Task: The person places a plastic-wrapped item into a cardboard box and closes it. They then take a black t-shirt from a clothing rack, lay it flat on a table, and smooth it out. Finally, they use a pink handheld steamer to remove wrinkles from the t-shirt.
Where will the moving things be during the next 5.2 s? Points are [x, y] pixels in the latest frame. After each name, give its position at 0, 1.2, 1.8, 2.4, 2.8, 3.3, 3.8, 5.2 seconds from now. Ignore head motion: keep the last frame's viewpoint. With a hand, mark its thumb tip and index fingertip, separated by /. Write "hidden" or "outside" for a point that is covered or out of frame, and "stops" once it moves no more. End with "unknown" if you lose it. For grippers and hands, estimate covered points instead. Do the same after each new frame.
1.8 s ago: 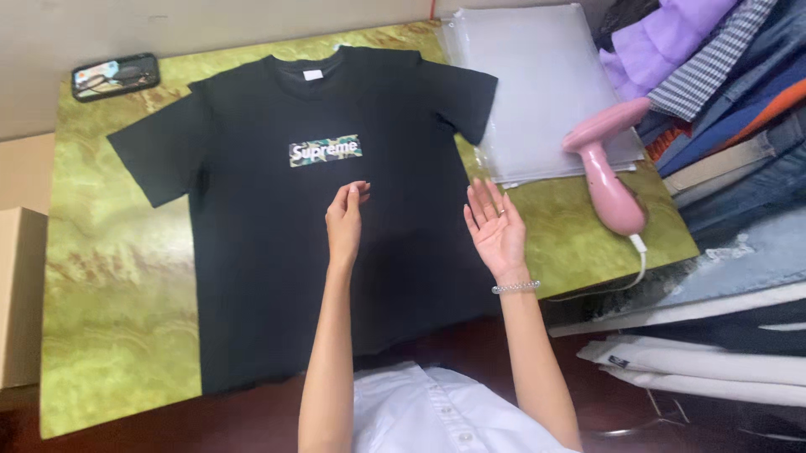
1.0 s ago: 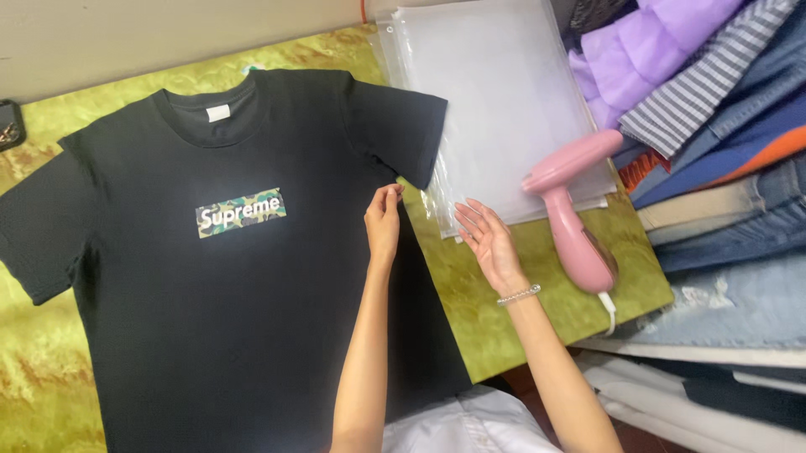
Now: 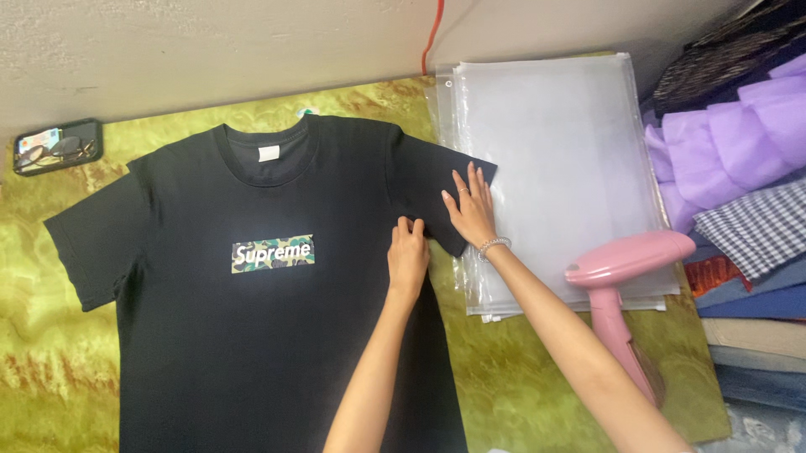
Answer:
left hand: [420, 239]/[420, 233] [409, 239]/[400, 236] [410, 237]/[403, 236] [405, 239]/[401, 236] [406, 230]/[406, 238] [404, 232]/[402, 240] [414, 240]/[401, 241] [414, 239]/[403, 241]
right hand: [444, 194]/[454, 173] [412, 206]/[422, 174] [420, 183]/[426, 160] [416, 194]/[416, 168] [409, 220]/[415, 187] [447, 198]/[453, 173] [478, 196]/[480, 173] [485, 152]/[497, 157]

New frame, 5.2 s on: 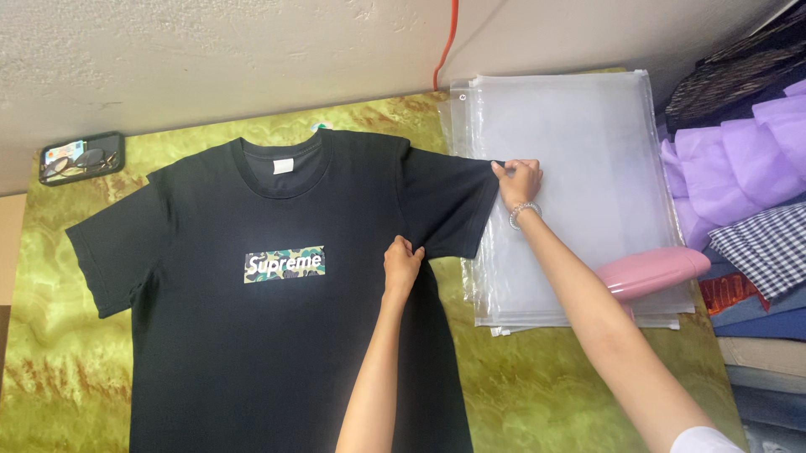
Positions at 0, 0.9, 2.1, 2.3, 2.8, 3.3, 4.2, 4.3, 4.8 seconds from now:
pink handheld steamer: [640, 287] [640, 287] [640, 287] [626, 337] outside outside outside outside outside
left hand: [422, 250]/[411, 252] [436, 168]/[425, 149] [414, 293]/[412, 281] [402, 340]/[401, 326] outside outside outside outside outside
right hand: [493, 164]/[505, 169] [441, 209]/[458, 183] [585, 353]/[643, 326] [590, 339]/[626, 319] outside outside outside outside outside

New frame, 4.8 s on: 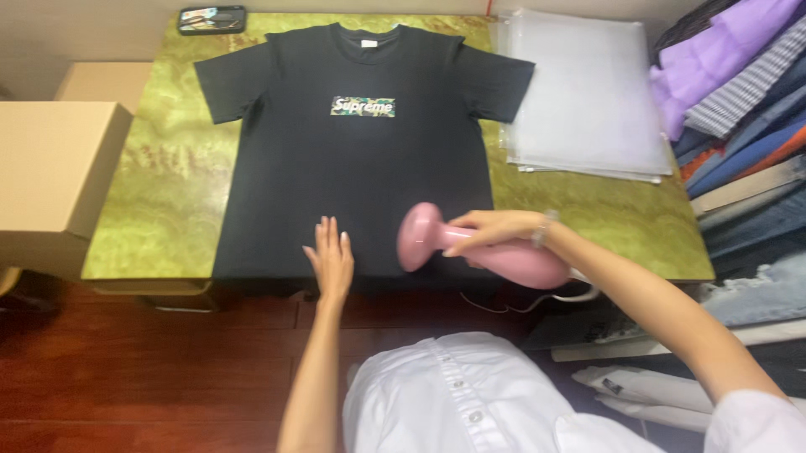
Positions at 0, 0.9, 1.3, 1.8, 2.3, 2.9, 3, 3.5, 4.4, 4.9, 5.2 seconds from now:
pink handheld steamer: [481, 248] [600, 242] [499, 242] [345, 240] [213, 233] [349, 212] [346, 206] [222, 183] [440, 176] [508, 160] [393, 148]
left hand: [343, 236]/[334, 219] [372, 238]/[348, 224] [332, 248]/[316, 233] [230, 257]/[222, 243] [162, 239]/[173, 236] [221, 202]/[217, 186] [220, 203]/[215, 186] [170, 221]/[169, 208] [275, 181]/[265, 165] [274, 180]/[264, 166] [308, 178]/[295, 163]
right hand: [448, 257]/[444, 251] [565, 249]/[567, 251] [467, 251]/[471, 253] [313, 248]/[330, 252] [170, 240]/[195, 239] [325, 212]/[341, 222] [325, 208]/[340, 218] [191, 190]/[213, 195] [416, 177]/[423, 185] [476, 164]/[482, 167] [363, 153]/[372, 163]

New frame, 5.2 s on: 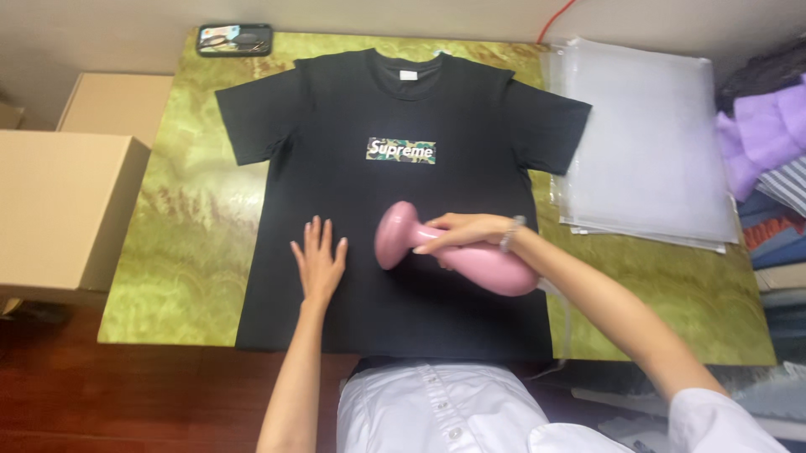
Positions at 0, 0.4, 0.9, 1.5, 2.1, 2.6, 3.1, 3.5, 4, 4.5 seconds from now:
pink handheld steamer: [455, 249] [490, 240] [619, 256] [556, 303] [511, 204] [507, 192] [491, 139] [486, 79] [508, 111] [557, 128]
left hand: [343, 242]/[329, 223] [350, 245]/[339, 226] [348, 240]/[335, 222] [409, 228]/[409, 205] [367, 200]/[364, 180] [367, 172]/[364, 152] [376, 138]/[374, 120] [370, 127]/[368, 109] [377, 130]/[375, 111] [467, 127]/[467, 107]
right hand: [420, 252]/[424, 251] [458, 243]/[453, 237] [592, 250]/[589, 251] [533, 263]/[531, 272] [492, 166]/[497, 180] [485, 154]/[490, 170] [476, 105]/[479, 121] [472, 45]/[479, 62] [498, 76]/[503, 91] [549, 94]/[547, 112]

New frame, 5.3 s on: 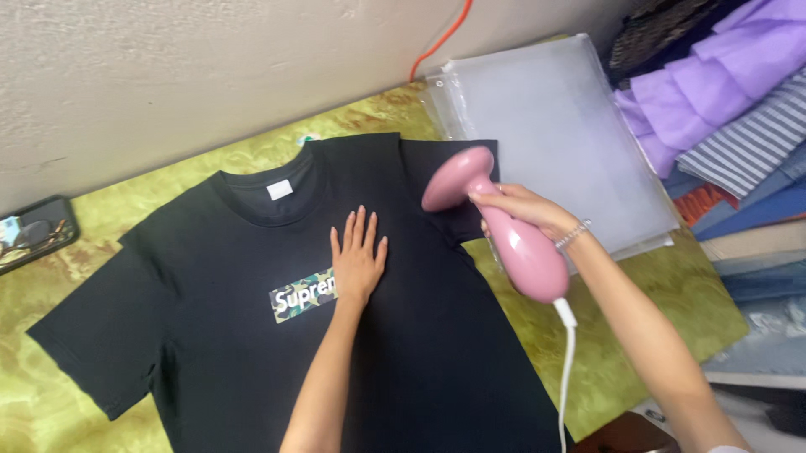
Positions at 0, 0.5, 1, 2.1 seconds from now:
pink handheld steamer: [502, 225] [510, 210] [541, 214] [428, 305]
left hand: [386, 240]/[376, 213] [385, 239]/[374, 213] [386, 242]/[375, 216] [280, 292]/[264, 272]
right hand: [472, 197]/[472, 200] [481, 177]/[482, 186] [513, 183]/[514, 188] [389, 278]/[400, 279]

